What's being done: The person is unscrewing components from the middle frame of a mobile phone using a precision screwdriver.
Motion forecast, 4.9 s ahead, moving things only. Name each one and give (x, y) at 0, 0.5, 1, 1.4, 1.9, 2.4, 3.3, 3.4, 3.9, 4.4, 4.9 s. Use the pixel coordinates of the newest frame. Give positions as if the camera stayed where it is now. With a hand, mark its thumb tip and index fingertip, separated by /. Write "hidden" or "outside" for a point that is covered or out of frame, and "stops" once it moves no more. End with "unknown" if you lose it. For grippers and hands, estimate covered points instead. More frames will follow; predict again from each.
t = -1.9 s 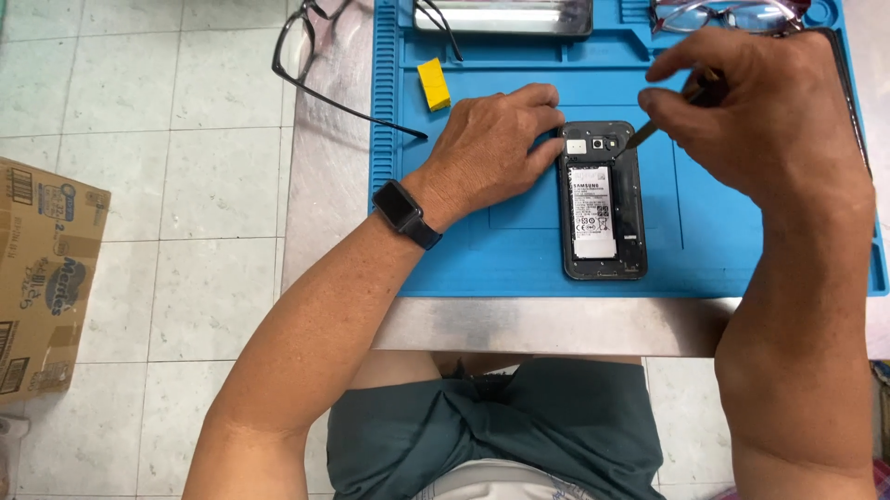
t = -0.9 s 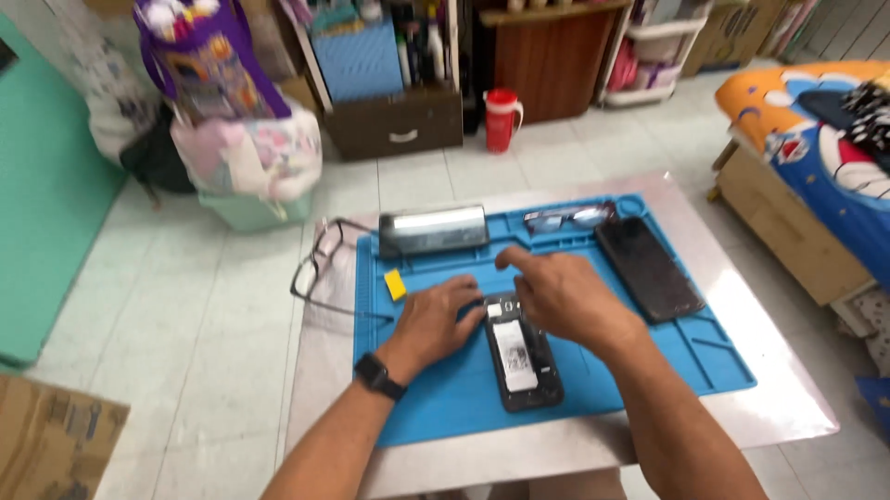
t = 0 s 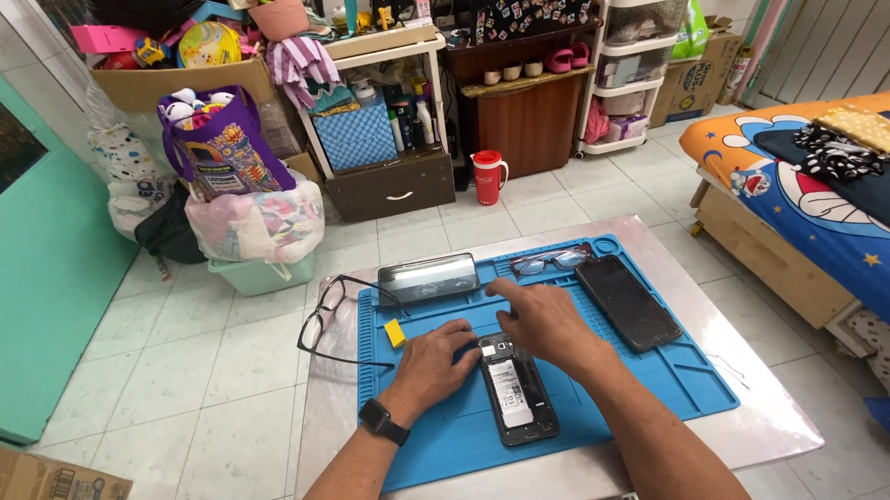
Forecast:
right hand: (505, 311)/(491, 296) (510, 327)/(477, 302) (515, 329)/(475, 303) (512, 328)/(479, 297) (514, 320)/(493, 293) (510, 328)/(474, 310) (508, 329)/(477, 315) (507, 328)/(475, 316) (506, 328)/(475, 317) (507, 325)/(472, 308) (507, 326)/(479, 311)

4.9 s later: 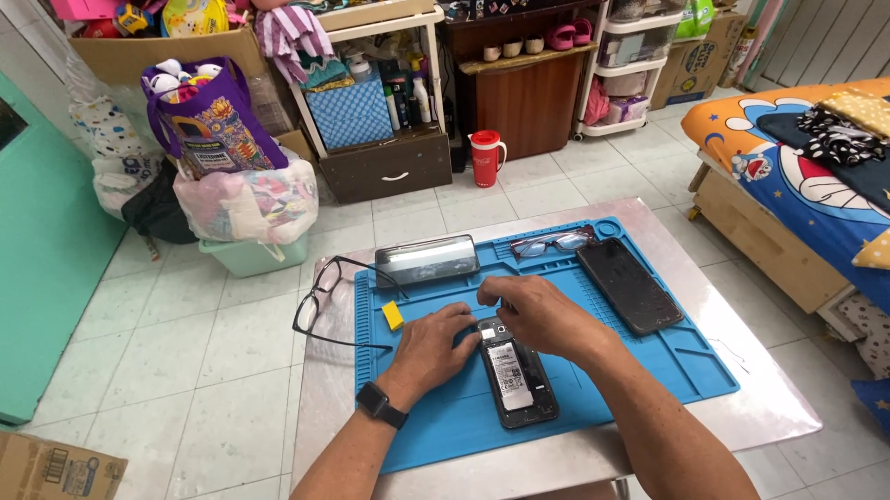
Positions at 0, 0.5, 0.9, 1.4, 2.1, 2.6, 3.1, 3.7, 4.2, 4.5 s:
right hand: (505, 309)/(478, 294) (506, 311)/(478, 297) (509, 311)/(478, 289) (507, 311)/(498, 295) (509, 310)/(489, 300) (508, 299)/(499, 291) (503, 298)/(494, 292) (515, 300)/(494, 282) (509, 293)/(499, 285) (511, 311)/(482, 287)

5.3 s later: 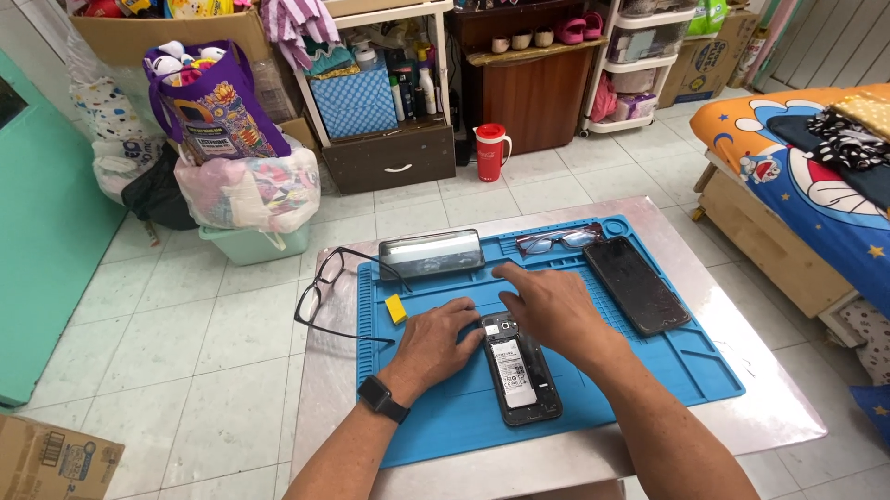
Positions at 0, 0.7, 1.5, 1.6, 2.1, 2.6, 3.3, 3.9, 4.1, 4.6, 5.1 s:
precision screwdriver: hidden hidden hidden hidden hidden hidden hidden (522, 294) (525, 294) (539, 307) (540, 304)
right hand: (509, 294)/(502, 280) (517, 295)/(502, 280) (514, 290)/(507, 281) (511, 297)/(497, 283) (514, 309)/(495, 292) (516, 295)/(502, 288) (508, 309)/(470, 289) (516, 293)/(494, 275) (513, 288)/(498, 259) (530, 292)/(533, 276) (522, 298)/(525, 254)

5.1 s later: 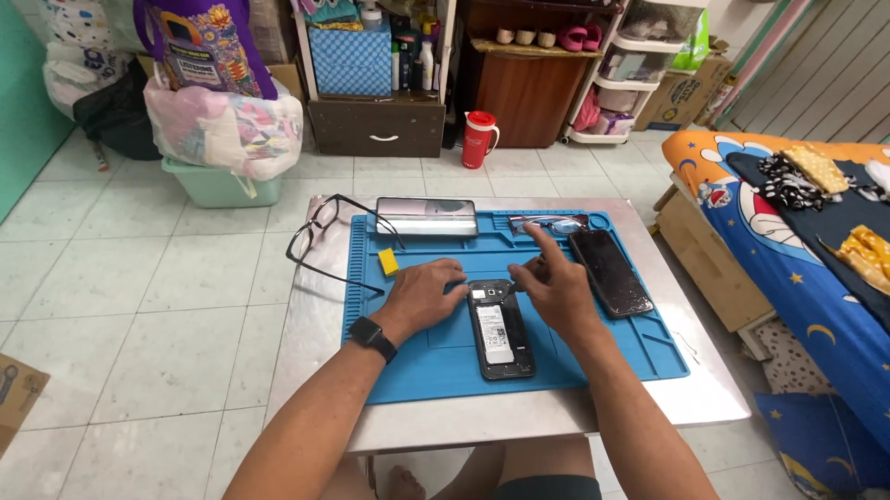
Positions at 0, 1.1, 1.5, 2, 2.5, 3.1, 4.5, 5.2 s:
precision screwdriver: (530, 274) (513, 267) (514, 267) (505, 273) (502, 277) (507, 270) (527, 265) (526, 266)
right hand: (514, 267)/(524, 226) (496, 267)/(492, 263) (502, 271)/(501, 269) (494, 283)/(498, 293) (492, 287)/(494, 289) (496, 285)/(506, 282) (519, 260)/(518, 267) (518, 262)/(514, 264)

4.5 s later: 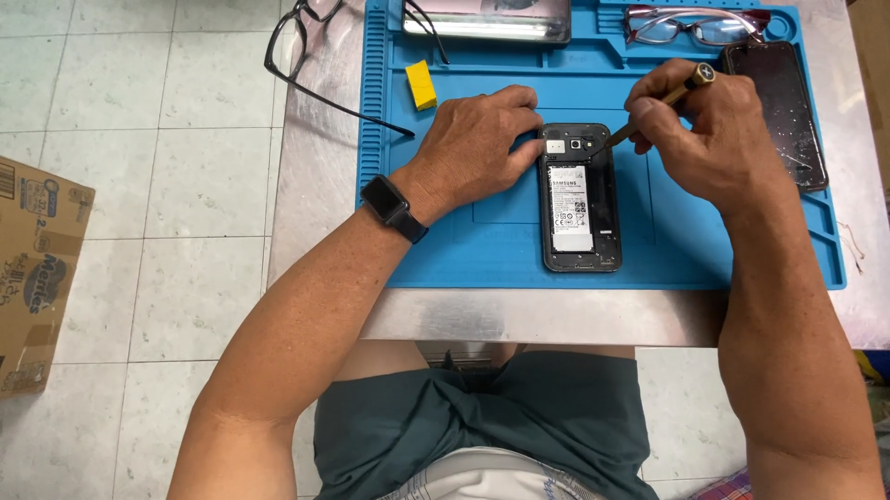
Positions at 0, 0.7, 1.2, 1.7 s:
precision screwdriver: (651, 112) (650, 115) (632, 120) (619, 121)
right hand: (639, 102)/(632, 114) (639, 106)/(629, 109) (616, 113)/(624, 151) (598, 120)/(602, 119)

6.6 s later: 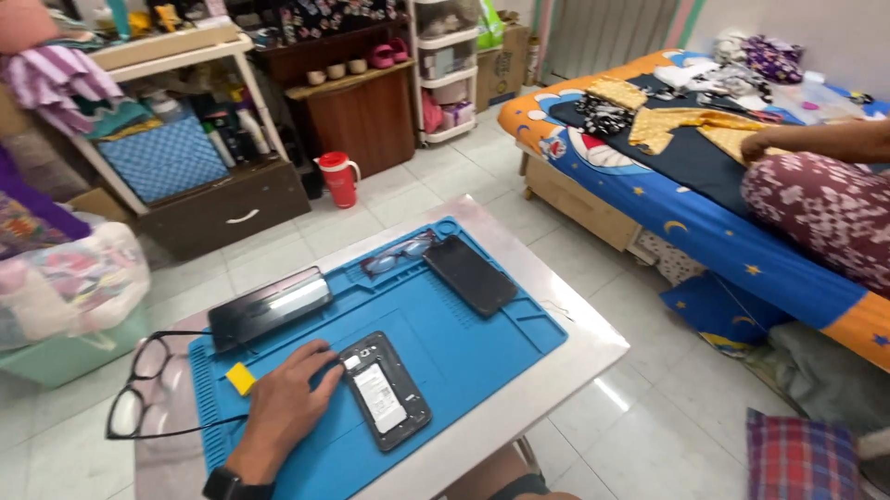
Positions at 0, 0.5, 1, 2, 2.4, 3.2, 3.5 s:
precision screwdriver: hidden hidden hidden (395, 308) (386, 332) (391, 336) (380, 339)
left hand: (338, 373)/(335, 355) (339, 372)/(333, 352) (340, 371)/(335, 352) (337, 355)/(328, 345) (334, 368)/(327, 361) (339, 370)/(330, 356) (340, 375)/(336, 362)

